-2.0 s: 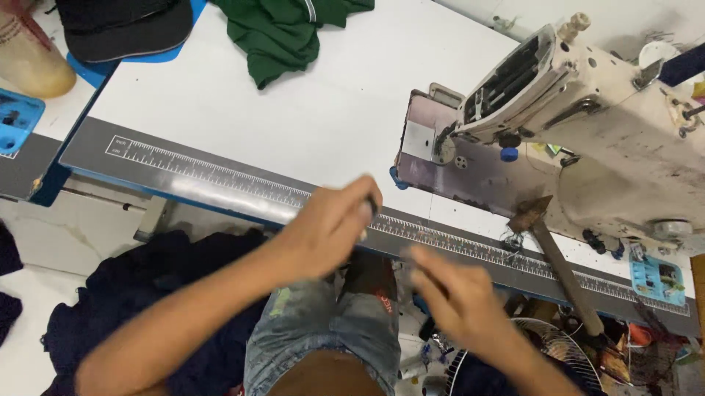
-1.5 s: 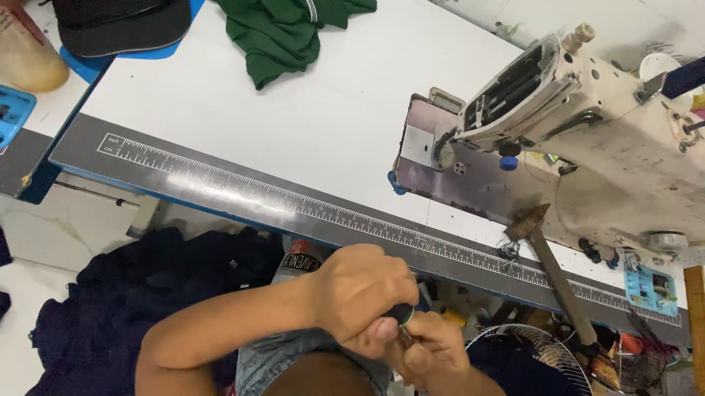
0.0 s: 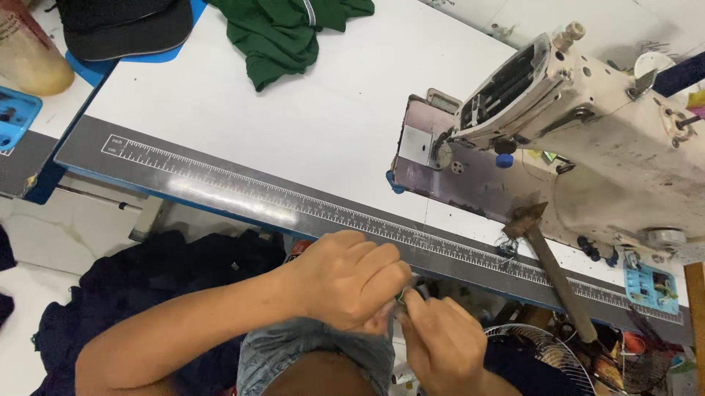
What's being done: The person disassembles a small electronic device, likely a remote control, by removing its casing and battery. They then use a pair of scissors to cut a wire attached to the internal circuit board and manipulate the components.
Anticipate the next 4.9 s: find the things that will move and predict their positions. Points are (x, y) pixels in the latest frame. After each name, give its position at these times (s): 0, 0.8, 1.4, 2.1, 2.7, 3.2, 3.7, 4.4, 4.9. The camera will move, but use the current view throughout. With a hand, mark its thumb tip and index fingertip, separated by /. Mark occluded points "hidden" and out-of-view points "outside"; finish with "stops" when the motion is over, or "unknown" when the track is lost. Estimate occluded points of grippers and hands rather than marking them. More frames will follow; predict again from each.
small black device with green circuit board: (399, 297) hidden hidden (386, 272) (374, 270) (403, 332) (401, 337) hidden hidden
metal thread snips: (403, 309) (402, 312) (394, 306) (395, 284) (415, 295) hidden hidden hidden (362, 302)
left hand: (384, 288)/(389, 279) (381, 303)/(378, 291) (388, 296)/(375, 287) (387, 285)/(374, 276) (370, 266)/(379, 277) (391, 321)/(401, 314) (391, 329)/(412, 317) (400, 327)/(401, 310) (374, 285)/(352, 306)
right hand: (402, 315)/(404, 295) (401, 323)/(403, 311) (397, 308)/(387, 311) (404, 284)/(403, 290) (417, 312)/(415, 315) (404, 346)/(391, 347) (405, 351)/(380, 346) (410, 340)/(396, 340) (369, 293)/(387, 296)

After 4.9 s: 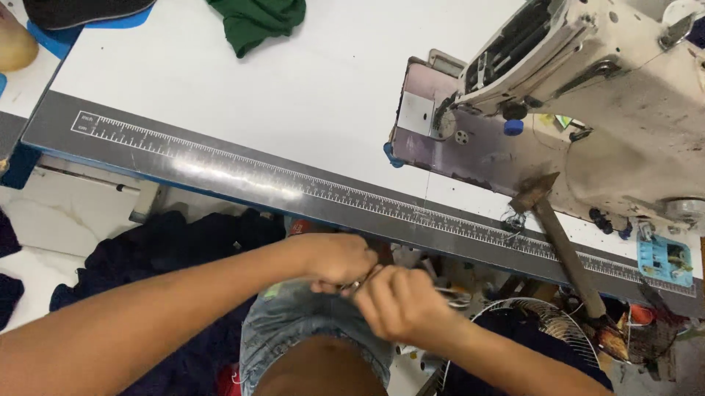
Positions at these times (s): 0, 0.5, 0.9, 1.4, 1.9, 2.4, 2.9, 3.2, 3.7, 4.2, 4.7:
small black device with green circuit board: hidden (379, 253) (389, 256) (389, 261) (394, 264) (399, 285) (402, 289) (403, 289) (402, 293) (386, 237) (365, 223)
metal thread snips: (358, 286) (385, 297) (419, 322) (425, 300) (426, 303) (401, 325) (398, 327) (400, 328) (400, 326) (436, 282) (420, 261)
left hand: (372, 268)/(349, 289) (373, 257)/(392, 250) (384, 261)/(401, 252) (387, 267)/(402, 253) (393, 269)/(409, 257) (390, 283)/(413, 284) (394, 287)/(418, 289) (395, 288)/(418, 288) (393, 294)/(410, 284) (384, 240)/(386, 241) (368, 206)/(385, 216)
right hand: (365, 277)/(385, 280) (396, 307)/(394, 316) (446, 323)/(392, 318) (426, 314)/(426, 283) (424, 315)/(419, 282) (413, 324)/(377, 335) (410, 326)/(372, 325) (411, 329)/(373, 331) (411, 324)/(373, 326) (425, 278)/(437, 263) (408, 270)/(414, 235)

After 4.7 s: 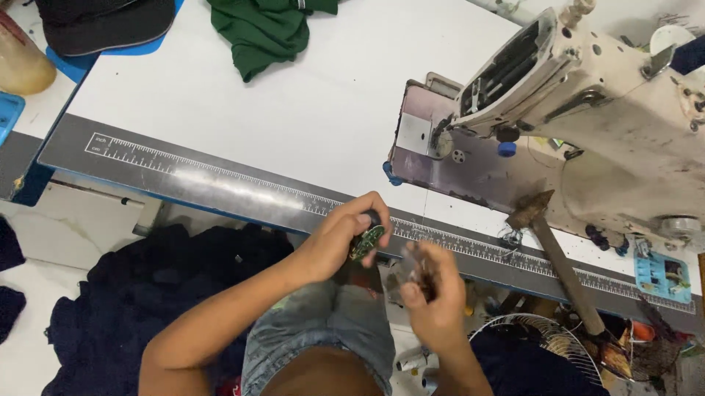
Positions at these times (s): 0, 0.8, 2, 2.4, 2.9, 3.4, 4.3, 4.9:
small black device with green circuit board: (366, 239) (378, 248) (389, 236) (384, 231) (358, 246) (369, 253) (383, 287) (382, 219)
metal thread snips: (420, 276) (397, 295) (389, 281) (396, 271) (395, 301) (387, 298) (388, 312) (392, 281)
left hand: (369, 223)/(384, 232) (379, 231)/(396, 245) (383, 232)/(394, 244) (380, 204)/(384, 226) (351, 225)/(372, 240) (362, 236)/(387, 249) (374, 284)/(397, 284) (378, 211)/(393, 222)
right hand: (407, 285)/(414, 250) (397, 306)/(395, 276) (393, 296)/(391, 268) (406, 266)/(388, 257) (405, 312)/(376, 277) (402, 315)/(377, 274) (396, 310)/(392, 328) (389, 286)/(391, 255)

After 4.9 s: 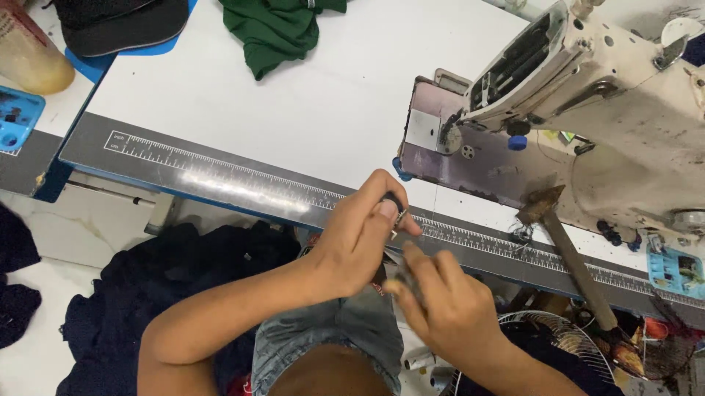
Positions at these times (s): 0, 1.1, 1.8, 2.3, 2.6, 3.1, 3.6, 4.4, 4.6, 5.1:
small black device with green circuit board: (394, 210) (406, 216) (403, 214) (410, 219) (410, 219) (395, 218) (406, 229) (413, 215) (421, 225) (412, 250)
metal thread snips: (403, 273) (406, 271) (403, 246) (406, 246) (409, 244) (454, 256) (424, 271) (452, 252) (454, 260) (458, 266)
left hand: (390, 202)/(405, 213) (407, 217)/(417, 220) (400, 190)/(407, 207) (407, 192)/(414, 205) (410, 189)/(415, 205) (395, 187)/(404, 203) (406, 196)/(414, 212) (410, 215)/(432, 208) (419, 229)/(436, 216) (425, 226)/(422, 244)
right hand: (400, 278)/(401, 247) (411, 272)/(422, 294) (409, 245)/(431, 265) (411, 253)/(419, 249) (404, 249)/(422, 244) (418, 249)/(425, 247) (406, 250)/(408, 253) (414, 245)/(412, 250) (420, 246)/(422, 264) (398, 273)/(398, 271)

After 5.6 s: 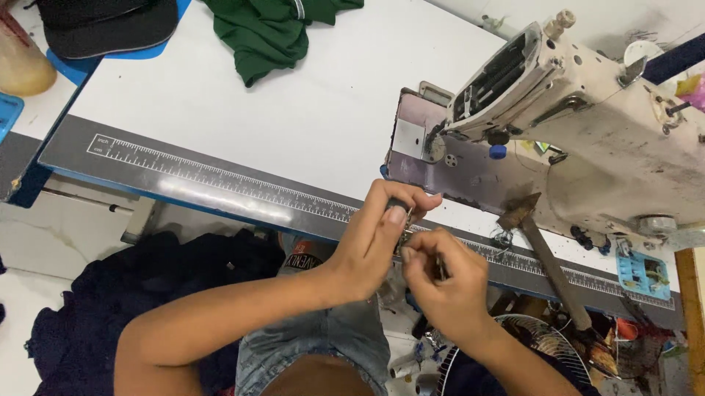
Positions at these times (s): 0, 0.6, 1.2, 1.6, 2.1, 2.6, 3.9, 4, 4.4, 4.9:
small black device with green circuit board: (402, 221) (394, 251) (395, 231) (398, 240) (374, 217) (395, 219) (396, 291) (397, 292) (398, 302) (395, 283)
metal thread snips: (439, 266) (446, 249) (427, 273) (420, 242) (415, 220) (433, 216) stops
left hand: (397, 208)/(420, 204) (406, 226)/(397, 243) (397, 199)/(409, 215) (400, 210)/(401, 229) (367, 192)/(380, 192) (390, 203)/(399, 201) (398, 304)/(406, 280) (397, 305)/(404, 284) (392, 312)/(407, 289) (390, 299)/(414, 250)
right hand: (413, 249)/(409, 255) (381, 277)/(389, 268) (403, 254)/(403, 253) (406, 258)/(400, 257) (413, 221)/(417, 216) (416, 240)/(426, 204) (403, 300)/(406, 281) (403, 301)/(407, 282) (405, 316)/(411, 293) (407, 317)/(420, 278)

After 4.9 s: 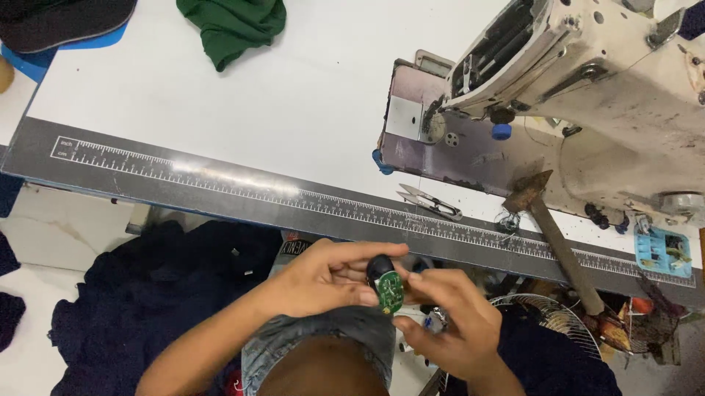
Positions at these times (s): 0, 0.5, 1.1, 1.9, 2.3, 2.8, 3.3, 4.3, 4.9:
small black device with green circuit board: (386, 285) (387, 290) (384, 290) (388, 314) (385, 320) (353, 367) (350, 361) (338, 359) (353, 329)
left hand: (379, 303)/(405, 248) (377, 302)/(407, 248) (378, 315)/(392, 258) (384, 349)/(391, 278) (384, 339)/(393, 296) (351, 384)/(354, 358) (356, 380)/(352, 356) (343, 384)/(336, 343) (358, 357)/(356, 311)
right hand: (399, 320)/(413, 278) (405, 326)/(415, 293) (398, 324)/(406, 285) (406, 333)/(400, 295) (400, 331)/(394, 294) (368, 374)/(371, 367) (372, 366)/(351, 338) (357, 380)/(335, 332) (372, 353)/(359, 308)

